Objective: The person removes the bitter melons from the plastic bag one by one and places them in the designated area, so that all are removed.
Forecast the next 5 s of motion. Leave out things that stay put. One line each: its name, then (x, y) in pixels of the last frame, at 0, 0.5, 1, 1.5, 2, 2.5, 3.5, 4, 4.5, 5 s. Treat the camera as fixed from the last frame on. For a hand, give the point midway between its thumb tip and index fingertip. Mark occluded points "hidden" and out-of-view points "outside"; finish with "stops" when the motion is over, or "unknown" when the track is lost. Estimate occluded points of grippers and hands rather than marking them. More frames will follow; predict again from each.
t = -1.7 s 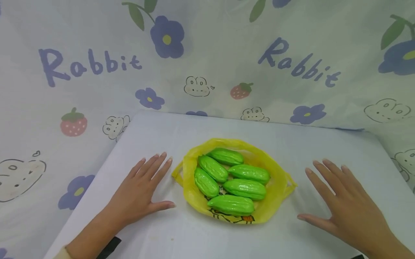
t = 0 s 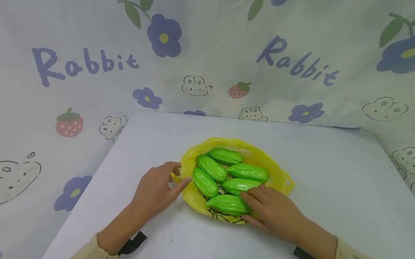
green bitter melon: (230, 205) (230, 205) (231, 204) (232, 205) (237, 201) (247, 191) (291, 175) (304, 170) (306, 170) (301, 172)
left hand: (178, 175) (175, 184) (174, 185) (173, 186) (171, 186) (166, 186) stops
right hand: (234, 209) (235, 210) (237, 211) (238, 210) (244, 207) (258, 199) (299, 188) (310, 185) (310, 184) (305, 185)

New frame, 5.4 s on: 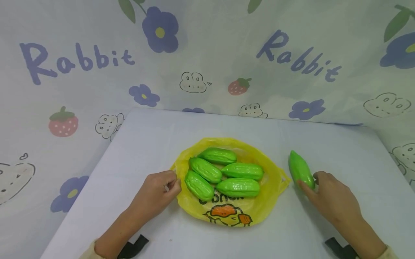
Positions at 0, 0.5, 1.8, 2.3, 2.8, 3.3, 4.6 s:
left hand: (165, 189) (165, 189) (172, 187) (175, 189) (173, 191) (175, 190) (176, 190)
right hand: (302, 184) (302, 180) (281, 181) (262, 186) (244, 192) stops

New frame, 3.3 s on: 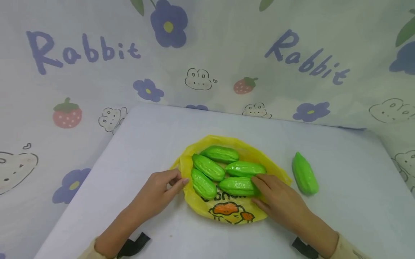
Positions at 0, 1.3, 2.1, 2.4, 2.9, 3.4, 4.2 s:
green bitter melon: (240, 186) (242, 187) (249, 185) (252, 182) (260, 181) (270, 181) (291, 175)
right hand: (246, 191) (247, 192) (256, 191) (262, 190) (270, 188) (278, 188) (300, 187)

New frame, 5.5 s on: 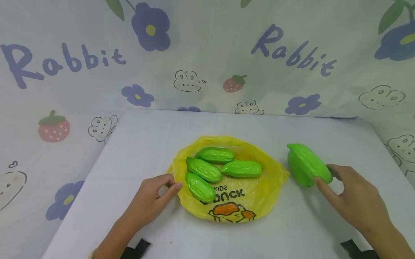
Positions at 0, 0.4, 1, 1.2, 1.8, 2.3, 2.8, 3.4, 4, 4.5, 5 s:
green bitter melon: (311, 163) (317, 160) (321, 160) (319, 160) (317, 163) (315, 163) (314, 163) (310, 164) stops
right hand: (317, 177) (322, 174) (326, 172) (326, 172) (322, 174) (321, 175) (321, 173) (319, 170) (310, 171) (287, 172) (257, 173)

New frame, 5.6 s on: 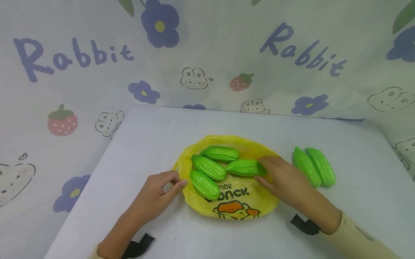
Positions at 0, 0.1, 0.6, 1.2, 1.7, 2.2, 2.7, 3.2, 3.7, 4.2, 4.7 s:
green bitter melon: (246, 168) (246, 168) (246, 169) (245, 169) (244, 169) (245, 170) (245, 169) (250, 167) (255, 166) (262, 168) (276, 168)
right hand: (251, 171) (251, 170) (250, 171) (249, 170) (248, 170) (249, 171) (248, 173) (253, 174) (259, 174) (267, 176) (281, 177)

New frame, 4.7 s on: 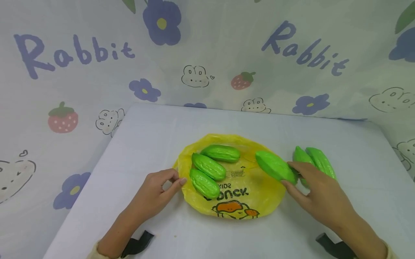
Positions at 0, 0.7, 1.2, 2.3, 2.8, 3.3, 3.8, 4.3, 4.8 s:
green bitter melon: (276, 168) (303, 163) (326, 159) (344, 160) (341, 162) stops
right hand: (281, 176) (308, 175) (330, 170) (348, 169) stops

